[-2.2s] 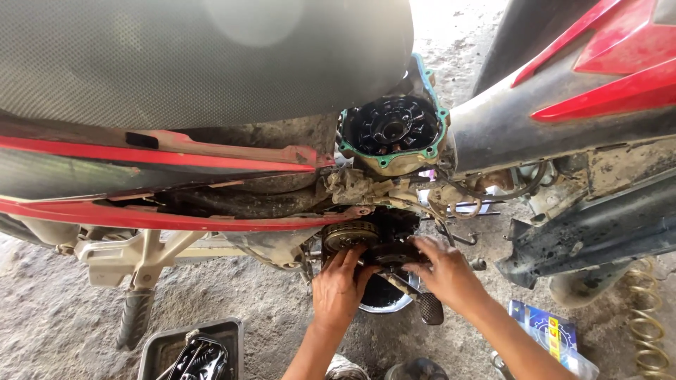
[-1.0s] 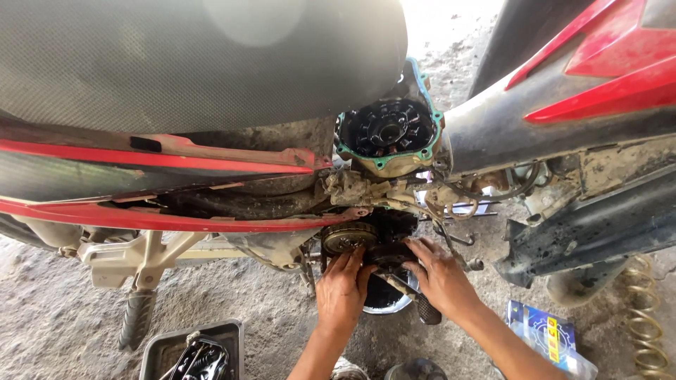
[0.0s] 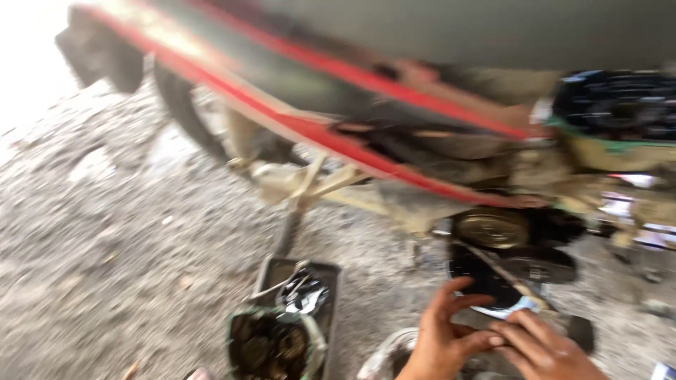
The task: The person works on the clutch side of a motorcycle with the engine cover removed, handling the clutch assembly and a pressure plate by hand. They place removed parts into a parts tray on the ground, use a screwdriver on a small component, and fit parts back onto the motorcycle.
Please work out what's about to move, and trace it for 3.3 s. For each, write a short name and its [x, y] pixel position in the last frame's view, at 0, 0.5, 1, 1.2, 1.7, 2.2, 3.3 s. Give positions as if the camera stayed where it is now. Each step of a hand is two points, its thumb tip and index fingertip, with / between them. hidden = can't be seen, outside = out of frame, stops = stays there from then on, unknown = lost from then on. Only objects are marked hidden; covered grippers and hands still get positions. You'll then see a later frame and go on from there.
left hand: [489, 335]/[465, 281] [255, 334]/[255, 324] [257, 328]/[255, 328] [274, 325]/[278, 321] [265, 319]/[272, 317] [278, 296]/[271, 292] [241, 337]/[243, 337]
right hand: [512, 355]/[496, 334] [476, 369]/[468, 356] outside/[380, 374] [377, 379]/[375, 375] [394, 378]/[394, 373] [388, 368]/[392, 365] [425, 360]/[428, 356]

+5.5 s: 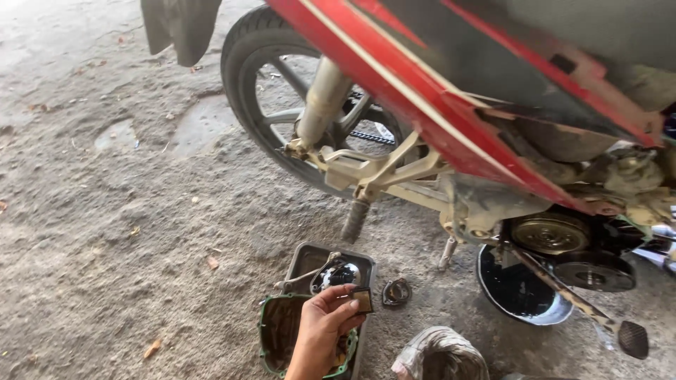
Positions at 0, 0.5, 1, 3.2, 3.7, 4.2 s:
small square mesh oil strainer: [361, 301] [425, 313] [472, 322] [509, 331] [511, 330] [490, 328]
clear plastic bottle: hidden outside [528, 372] hidden hidden outside
left hand: [354, 301]/[354, 288] [417, 321]/[413, 297] [464, 330]/[460, 307] [510, 335]/[504, 320] [514, 333]/[510, 314] [491, 329]/[485, 316]

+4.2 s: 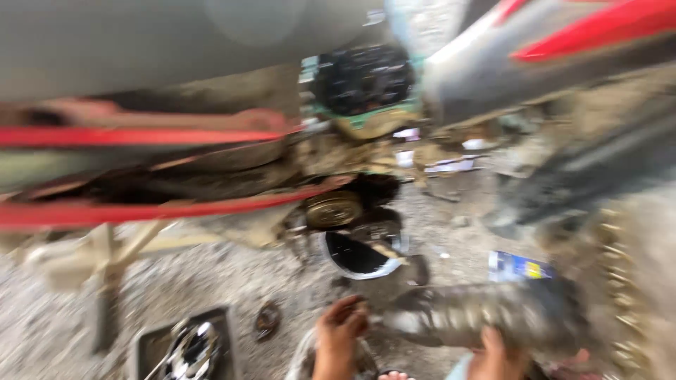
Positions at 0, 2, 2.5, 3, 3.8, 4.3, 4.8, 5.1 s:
small square mesh oil strainer: [361, 309] [335, 323] [323, 321] [301, 292] [286, 289] [284, 288] [282, 288] [274, 287]
clear plastic bottle: [481, 315] [435, 253] stops
red-handled air blow gun with thin metal nozzle: hidden hidden hidden hidden [330, 330] [335, 325] [332, 326] [344, 328]
yellow coiled air hose: [621, 296] [621, 296] hidden hidden [463, 366] [462, 360] [467, 358] [469, 359]
left hand: [361, 311]/[356, 299] [326, 330]/[324, 319] [321, 332]/[317, 311] [302, 301]/[295, 281] [290, 300]/[281, 279] [288, 300]/[280, 278] [285, 299]/[277, 279] [273, 296]/[272, 279]
right hand: [485, 343]/[476, 332] outside/[583, 368] unknown

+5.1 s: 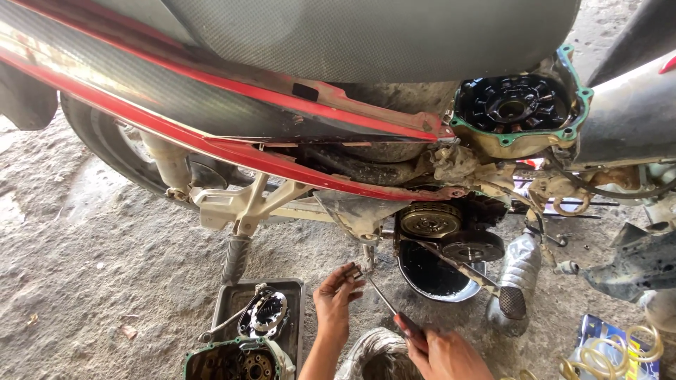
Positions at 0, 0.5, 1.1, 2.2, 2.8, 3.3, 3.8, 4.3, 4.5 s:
small square mesh oil strainer: [353, 272] [357, 275] [355, 273] [350, 284] [356, 294] stops
red-handled air blow gun with thin metal nozzle: [408, 327] [404, 332] [403, 329] [426, 332] [455, 356] [443, 357] [429, 359] [419, 357] [418, 359]
yellow coiled air hose: [607, 357] [606, 357] [606, 358] [606, 353] [606, 351] [601, 350] [595, 349] stops
left hand: [351, 280]/[351, 265] [353, 283]/[339, 259] [350, 284]/[349, 266] [342, 288]/[341, 271] [345, 300]/[346, 292] [353, 306]/[338, 284] [357, 308]/[331, 277] [355, 307]/[325, 275] [353, 308]/[322, 276]
right hand: [415, 347]/[426, 350] [408, 352]/[420, 347] [406, 344]/[421, 345] [424, 348]/[433, 341] [454, 361]/[465, 360] unknown

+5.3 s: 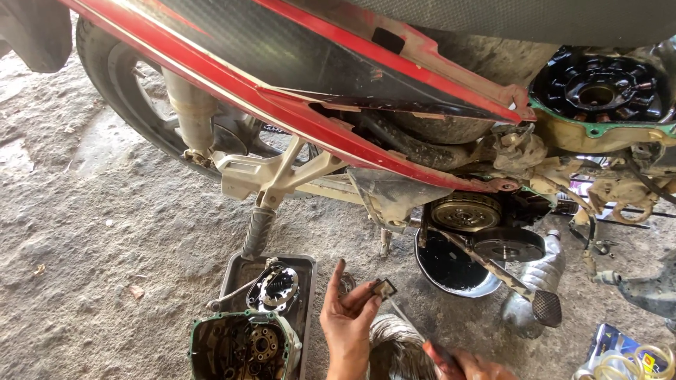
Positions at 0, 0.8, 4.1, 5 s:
yellow coiled air hose: [632, 365] [624, 365] outside hidden
dirty white rag: [397, 342] [397, 342] hidden [412, 350]
left hand: [376, 299]/[340, 264] [377, 297]/[337, 265] [461, 281]/[464, 270] [408, 351]/[410, 345]
right hand: [445, 368]/[439, 346] [442, 363]/[445, 352] [541, 257]/[531, 263] [427, 351]/[418, 331]

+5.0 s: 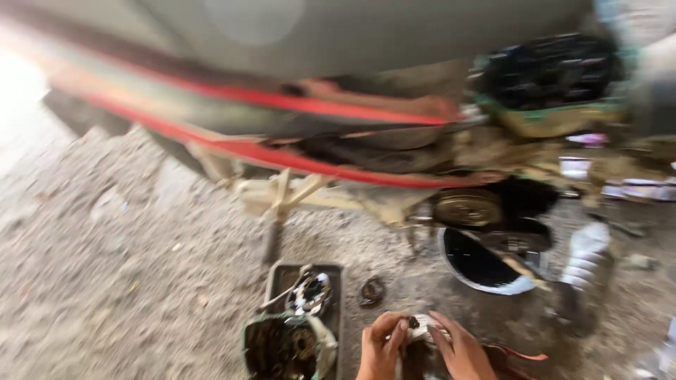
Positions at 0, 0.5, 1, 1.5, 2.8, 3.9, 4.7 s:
dirty white rag: [423, 329] [439, 345] [440, 334] [440, 334] [364, 331] [368, 333] [370, 334]
left hand: [406, 324]/[410, 320] [255, 316]/[255, 312] [258, 332]/[258, 334] [266, 346]/[269, 347] [256, 334]/[253, 334] [212, 323]/[222, 328] [275, 332]/[277, 332]
right hand: [436, 330]/[431, 314] [469, 356]/[471, 347] [506, 335]/[499, 309] [505, 333]/[500, 322] [345, 360]/[345, 353] [364, 361]/[366, 352] [367, 364]/[371, 358]

